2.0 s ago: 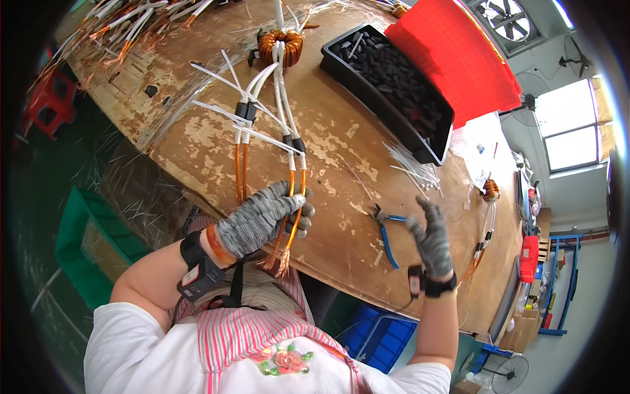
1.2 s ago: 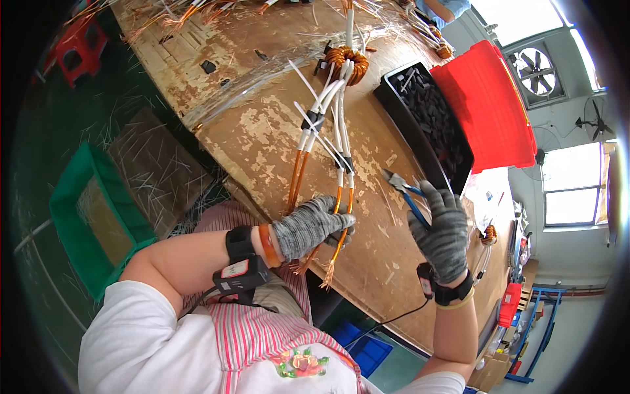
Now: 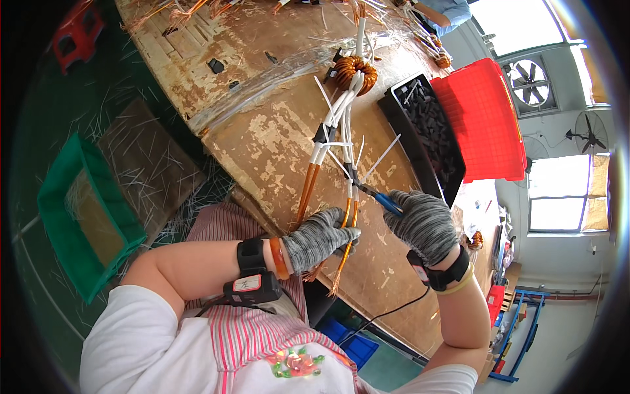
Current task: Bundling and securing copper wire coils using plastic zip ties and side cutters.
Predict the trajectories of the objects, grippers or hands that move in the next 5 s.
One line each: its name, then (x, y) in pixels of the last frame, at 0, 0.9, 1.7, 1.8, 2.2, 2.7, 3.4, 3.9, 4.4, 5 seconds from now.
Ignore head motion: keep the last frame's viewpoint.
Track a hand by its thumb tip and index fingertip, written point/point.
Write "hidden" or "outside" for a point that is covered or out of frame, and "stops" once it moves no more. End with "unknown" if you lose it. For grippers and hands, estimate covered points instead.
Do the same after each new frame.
blue-handled side cutters: (378, 196) (373, 180) (377, 196) (378, 192) (375, 190) (368, 173) (368, 176) (362, 169) (354, 163) (359, 146)
copper coil with white leads: (354, 76) (355, 76) (356, 77) (356, 76) (357, 78) (356, 77) (365, 79) stops
left hand: (357, 231)/(354, 233) (357, 228)/(353, 230) (357, 229)/(353, 229) (356, 229)/(353, 228) (357, 229)/(353, 229) (355, 228)/(353, 228) (314, 175)/(316, 169) (314, 176)/(315, 176) (318, 180)/(316, 179) (318, 183)/(316, 181)
right hand: (390, 215)/(396, 201) (384, 196)/(393, 172) (388, 216)/(397, 179) (389, 215)/(398, 178) (383, 205)/(390, 192) (376, 187)/(384, 158) (370, 197)/(387, 170) (365, 186)/(382, 154) (353, 183)/(365, 170) (364, 164)/(369, 153)

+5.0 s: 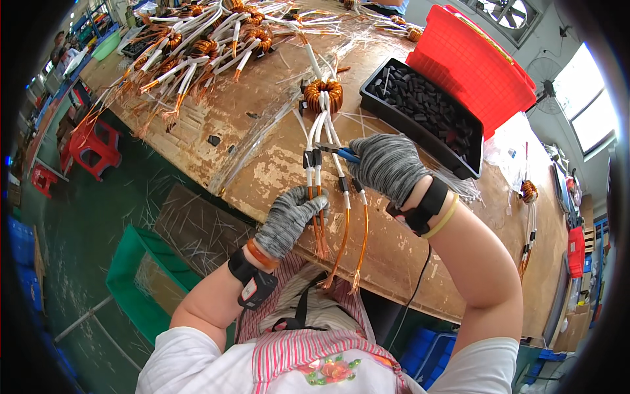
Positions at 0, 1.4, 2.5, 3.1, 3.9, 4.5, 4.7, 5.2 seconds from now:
blue-handled side cutters: (342, 153) (335, 176) (380, 141) (383, 143) (388, 146) stops
copper coil with white leads: (323, 97) (320, 97) (314, 98) (326, 95) (554, 195) (530, 191) (529, 194) (521, 188)
left hand: (323, 199)/(324, 199) (321, 200)/(323, 197) (318, 201)/(323, 203) (339, 218)/(342, 212) (326, 222)/(328, 214) (324, 224)/(325, 219) stops
right hand: (356, 166)/(359, 155) (350, 192)/(349, 159) (381, 143)/(396, 138) (323, 122)/(334, 131) (543, 222)/(543, 215) (526, 211)/(534, 204) (522, 222)/(525, 203) (521, 199)/(532, 193)

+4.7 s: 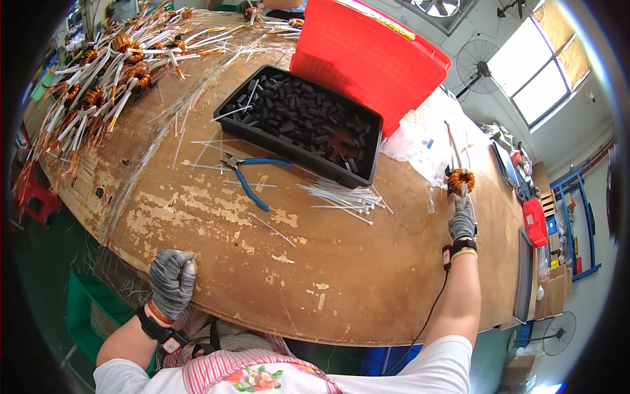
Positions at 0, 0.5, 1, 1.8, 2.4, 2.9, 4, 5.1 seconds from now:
copper coil with white leads: (461, 182) (449, 178) (464, 195) (472, 201) stops
copper coil with white leads: hidden hidden hidden hidden hidden (140, 80) (110, 160) (202, 300)
clear plastic bag: (418, 147) (418, 147) (418, 147) (433, 156) (393, 162) stops
left hand: (189, 263)/(190, 258) (185, 263)/(186, 259) (185, 266)/(184, 262) (195, 264)/(195, 258) (120, 189)/(118, 174) (126, 103)/(106, 89) (105, 139)/(88, 127) (192, 304)/(207, 283)
right hand: (456, 215)/(457, 193) (450, 190)/(464, 180) (454, 199)/(473, 195) (453, 158)/(455, 151) (351, 252)/(368, 215) (316, 258)/(300, 250) (300, 264)/(290, 253) (316, 309)/(296, 274)

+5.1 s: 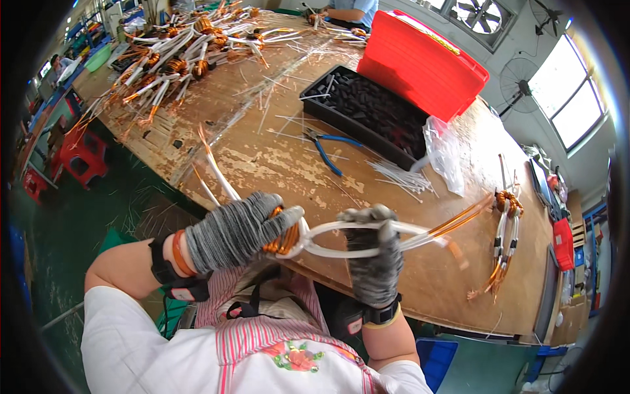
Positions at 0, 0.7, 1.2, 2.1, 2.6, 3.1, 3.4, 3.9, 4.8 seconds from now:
copper coil with white leads: (282, 232) (245, 198) (247, 200) (228, 186) (230, 185) (229, 190) (234, 188) (229, 188) (229, 181)
left hand: (272, 235)/(297, 212) (310, 229)/(329, 190) (328, 213)/(329, 207) (301, 189)/(303, 184) (305, 192)/(305, 187) (305, 194)/(307, 191) (309, 195)/(312, 191) (304, 194)/(305, 189) (306, 205)/(309, 189)
right hand: (391, 231)/(375, 206) (402, 242)/(388, 232) (449, 258)/(441, 253) (443, 238)/(444, 238) (397, 126)/(404, 109) (375, 138)/(372, 130) (390, 127)/(389, 124) (354, 124)/(356, 116) (468, 204)/(457, 196)

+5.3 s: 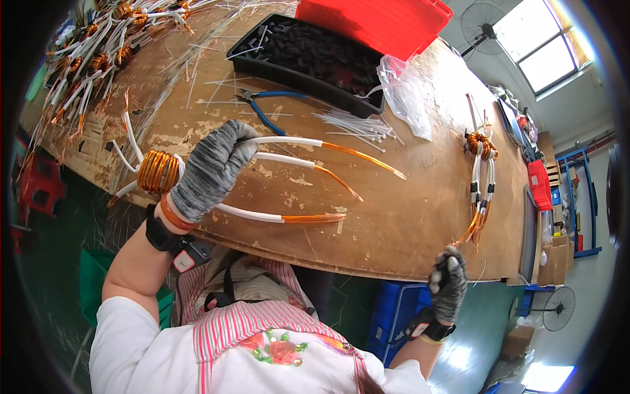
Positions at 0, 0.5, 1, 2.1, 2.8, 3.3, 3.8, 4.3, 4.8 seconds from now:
small black sleeve: hidden hidden hidden (425, 214) (418, 212) (345, 186) (302, 160) (298, 139) (297, 154)
left hand: (248, 146)/(251, 140) (251, 171)/(257, 155) (343, 199)/(367, 189) (348, 196)/(372, 183) (347, 197)/(368, 183) (256, 171)/(268, 145) (244, 167)/(250, 151) (238, 154)/(244, 141) (309, 212)/(324, 185)
right hand: (455, 260)/(449, 248) (403, 204)/(384, 181) (420, 216)/(404, 202) (438, 220)/(430, 202) (434, 216)/(428, 198) (360, 190)/(350, 178) (308, 166)/(307, 154) (328, 177)/(312, 166) (356, 204)/(343, 187)

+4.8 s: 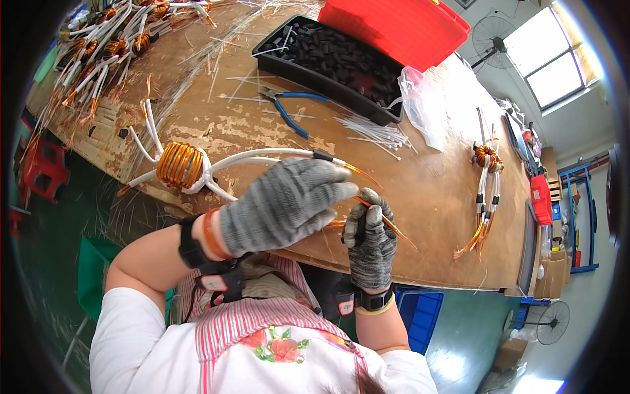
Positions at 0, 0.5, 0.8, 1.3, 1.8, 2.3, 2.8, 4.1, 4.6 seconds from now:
left hand: (336, 213)/(352, 188) (341, 200)/(350, 188) (356, 207)/(364, 195) (358, 210)/(366, 199) (358, 202)/(366, 191) stops
right hand: (377, 208)/(364, 192) (396, 206)/(373, 194) (397, 208)/(373, 199) (432, 226)/(414, 223) (436, 234)/(420, 217) (445, 234)/(439, 222) (429, 232)/(431, 219) (438, 229)/(430, 217) (441, 227)/(433, 215)

